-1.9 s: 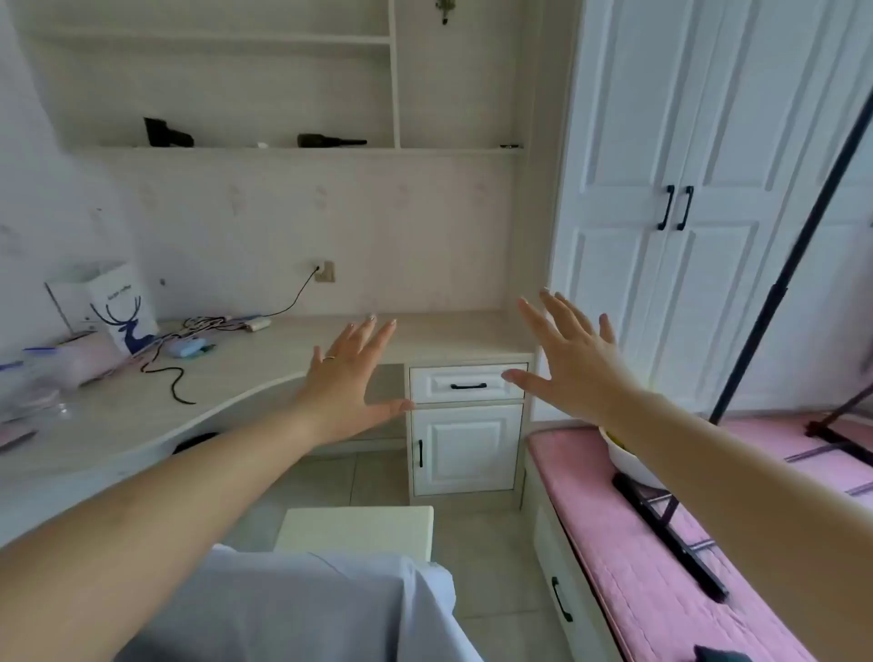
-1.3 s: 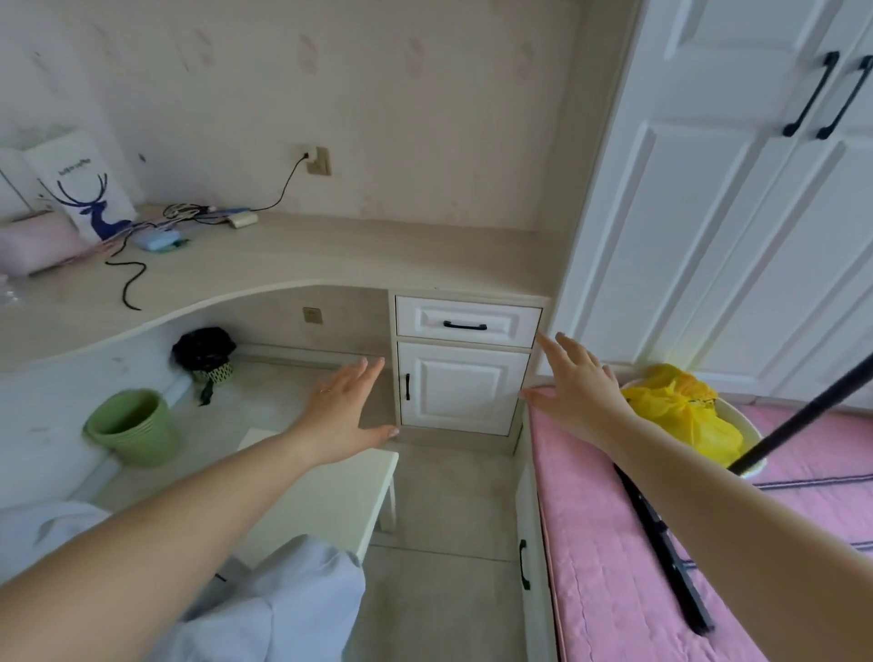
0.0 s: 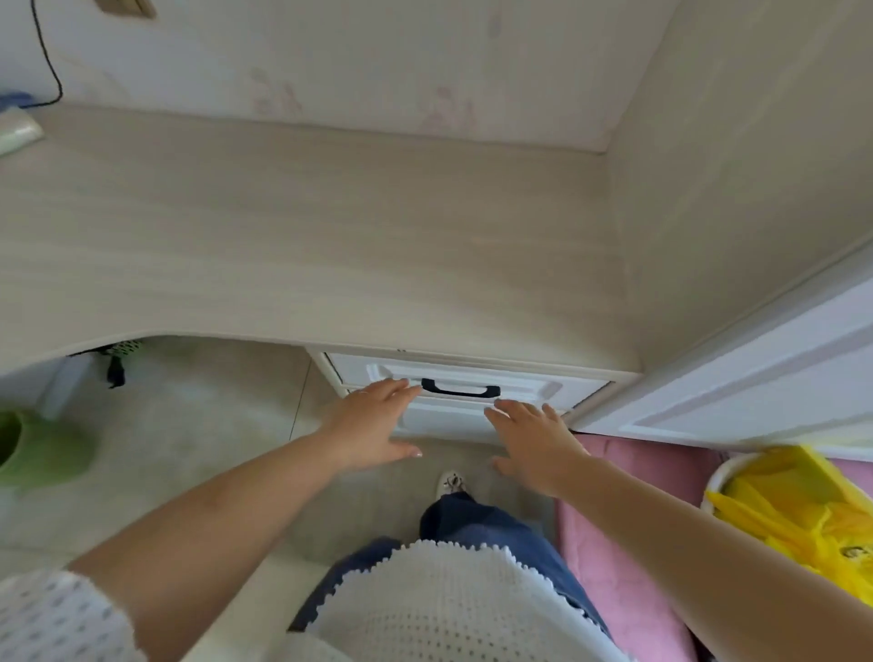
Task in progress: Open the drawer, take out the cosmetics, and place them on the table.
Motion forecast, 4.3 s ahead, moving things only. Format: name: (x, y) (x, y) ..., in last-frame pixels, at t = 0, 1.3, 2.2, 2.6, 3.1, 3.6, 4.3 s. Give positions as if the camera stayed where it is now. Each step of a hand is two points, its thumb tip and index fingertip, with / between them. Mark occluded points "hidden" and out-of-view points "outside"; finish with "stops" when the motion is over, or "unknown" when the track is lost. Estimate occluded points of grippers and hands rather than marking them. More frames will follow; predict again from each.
white drawer with black handle: (461, 382) (458, 374) (437, 445) (432, 466) (410, 467) (405, 483) (415, 490)
left hand: (423, 444)/(419, 376) (420, 433)/(447, 403) (405, 541)/(439, 514) (402, 577)/(439, 550) (364, 534)/(396, 506) (353, 559)/(379, 548) (403, 493)/(430, 473)
right hand: (489, 449)/(485, 398) (468, 436)/(472, 405) (465, 557)/(462, 511) (450, 580)/(459, 537) (401, 531)/(425, 489) (397, 559)/(417, 527) (440, 552)/(444, 520)

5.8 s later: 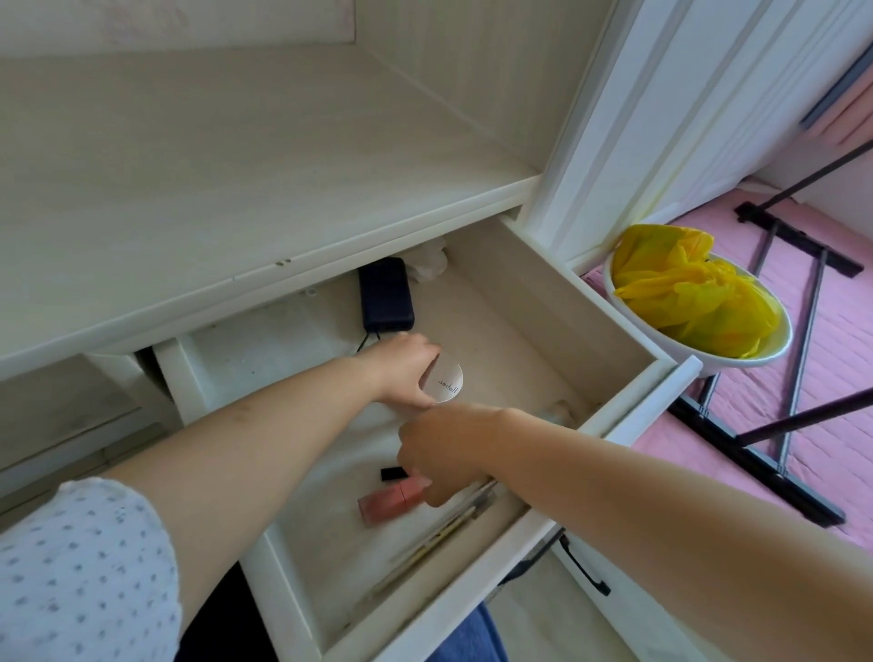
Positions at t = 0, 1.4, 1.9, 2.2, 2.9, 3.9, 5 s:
round white powder compact: (441, 378) hidden outside outside outside hidden hidden
coral pink lip gloss tube: (393, 500) outside outside outside outside outside outside
black powder brush: (394, 474) (394, 474) (394, 474) (394, 474) (394, 474) (394, 474) (447, 467)
light blue cosmetic bottle: (552, 415) (552, 415) (552, 415) (552, 415) (552, 415) (552, 415) (506, 444)
left hand: (438, 401)/(424, 370) outside outside outside outside (32, 163)/(44, 128) (427, 473)/(433, 443)
right hand: (425, 484)/(442, 470) outside outside outside outside (189, 135)/(166, 56) (526, 440)/(526, 426)

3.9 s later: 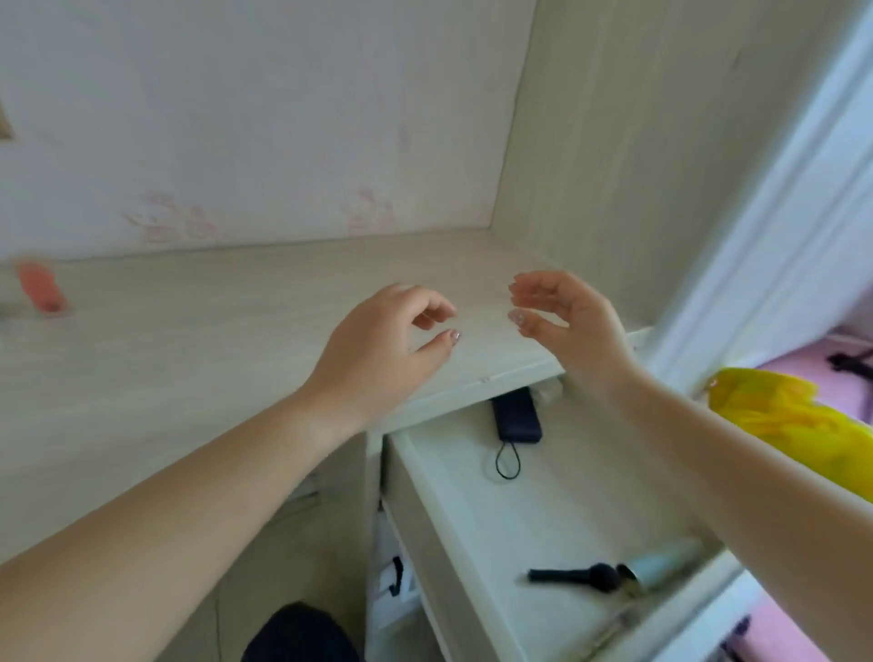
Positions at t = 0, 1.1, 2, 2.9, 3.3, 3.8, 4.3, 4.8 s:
black powder brush: (576, 577) (611, 589) (565, 470) (162, 320) (142, 303) (150, 295) (153, 291) (145, 286)
light blue cosmetic bottle: (662, 564) (639, 590) (592, 466) (289, 282) (228, 273) (202, 257) (202, 254) (189, 255)
left hand: (454, 332)/(456, 315) (585, 595)/(584, 566) (560, 469)/(558, 459) (168, 331)/(177, 324) (144, 313)/(136, 300) (156, 299)/(145, 292) (154, 297)/(144, 289) (176, 314)/(159, 294)
right hand: (507, 317)/(515, 283) (681, 577)/(677, 563) (624, 486)/(606, 460) (277, 283)/(276, 267) (215, 270)/(218, 255) (194, 259)/(199, 246) (196, 295)/(206, 270) (255, 303)/(254, 280)

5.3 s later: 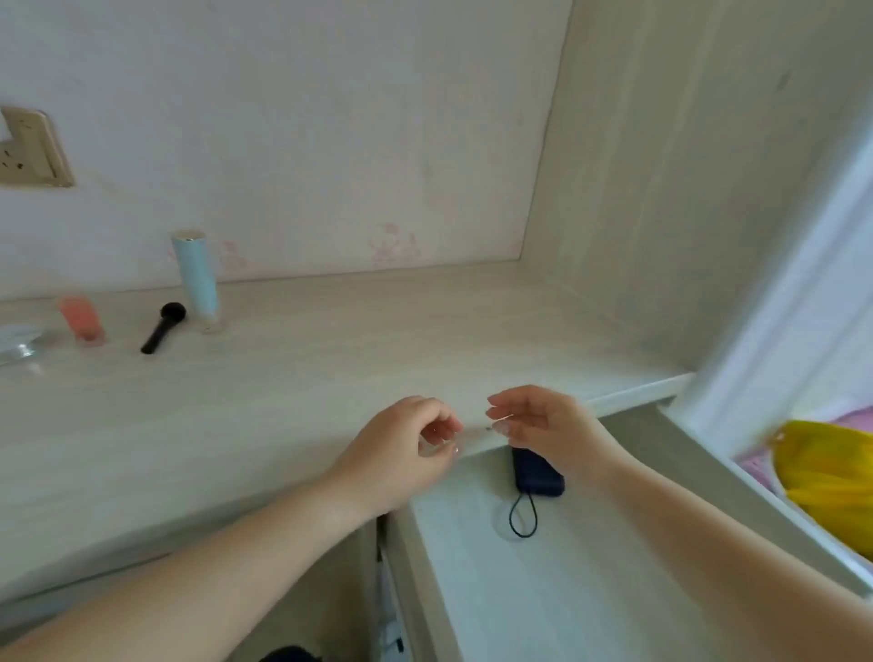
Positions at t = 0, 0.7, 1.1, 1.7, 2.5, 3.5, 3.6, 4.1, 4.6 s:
thin pale pink makeup brush: hidden outside outside outside (598, 504) (265, 324) (264, 326) (284, 333) (291, 334)
thin yellow makeup brush: hidden outside outside outside (609, 564) (307, 333) (298, 326) (320, 320) (321, 329)
left hand: (453, 446)/(463, 438) outside outside outside (601, 517)/(603, 515) (272, 320)/(274, 312) (267, 322)/(271, 313) (287, 329)/(290, 323) (303, 331)/(296, 319)
right hand: (496, 432)/(491, 408) outside/(656, 643) outside outside (597, 495)/(591, 481) (320, 308)/(310, 303) (309, 309)/(300, 303) (326, 309)/(317, 302) (316, 311)/(312, 306)

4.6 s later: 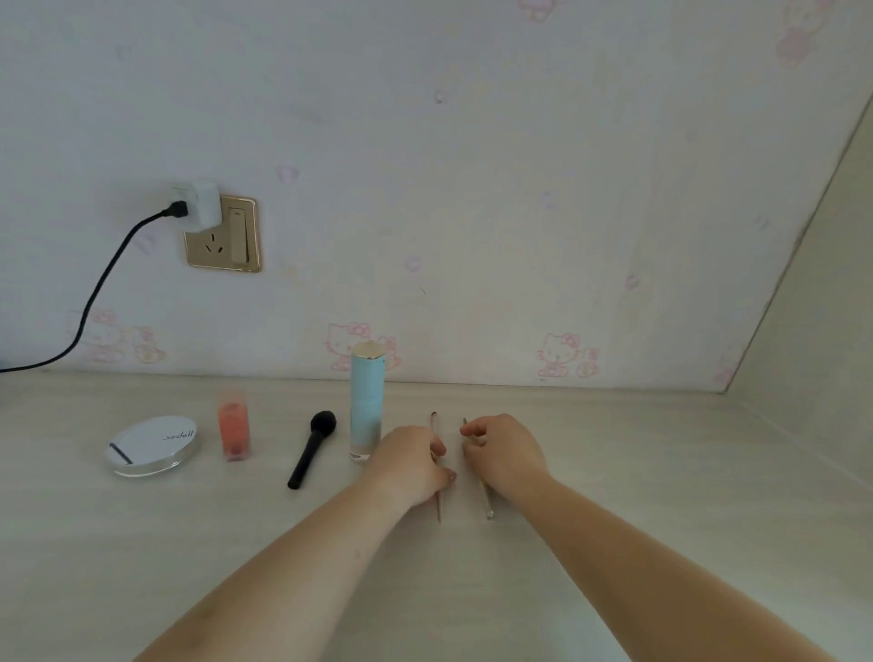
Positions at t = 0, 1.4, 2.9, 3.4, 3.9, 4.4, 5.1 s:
thin pale pink makeup brush: (436, 465) (423, 444) stops
thin yellow makeup brush: (480, 472) (461, 447) stops
left hand: (454, 467)/(443, 443) outside unknown
right hand: (470, 438)/(462, 426) outside unknown

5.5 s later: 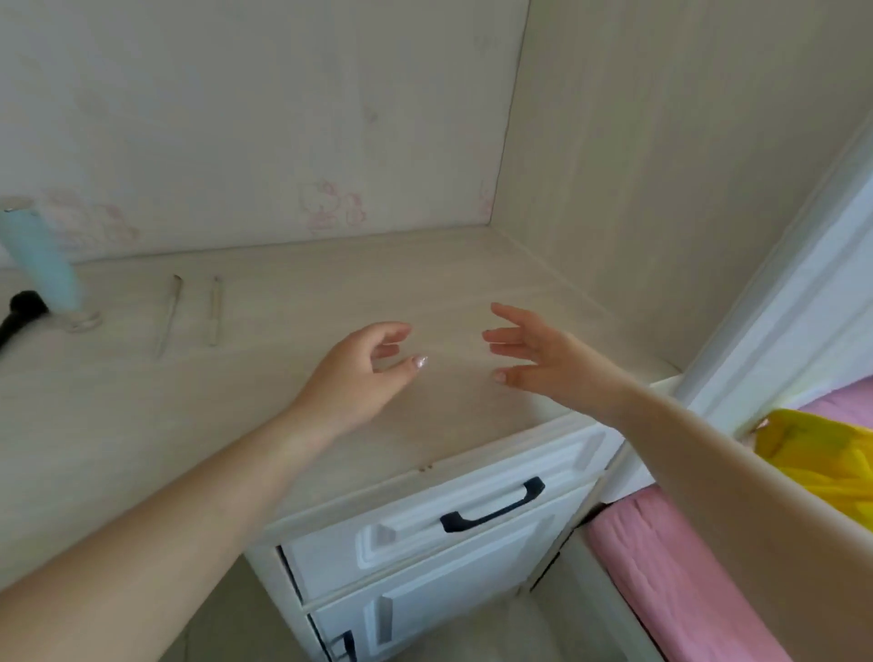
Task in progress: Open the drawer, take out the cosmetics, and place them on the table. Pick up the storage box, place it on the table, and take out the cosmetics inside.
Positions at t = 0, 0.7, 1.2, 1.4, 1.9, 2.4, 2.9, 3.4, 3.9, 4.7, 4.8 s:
left hand: (422, 359)/(414, 329) (238, 196)/(247, 175) (323, 315)/(258, 272) unknown
right hand: (490, 382)/(489, 310) (389, 201)/(389, 167) (432, 161)/(370, 110) (514, 377)/(261, 274) unknown

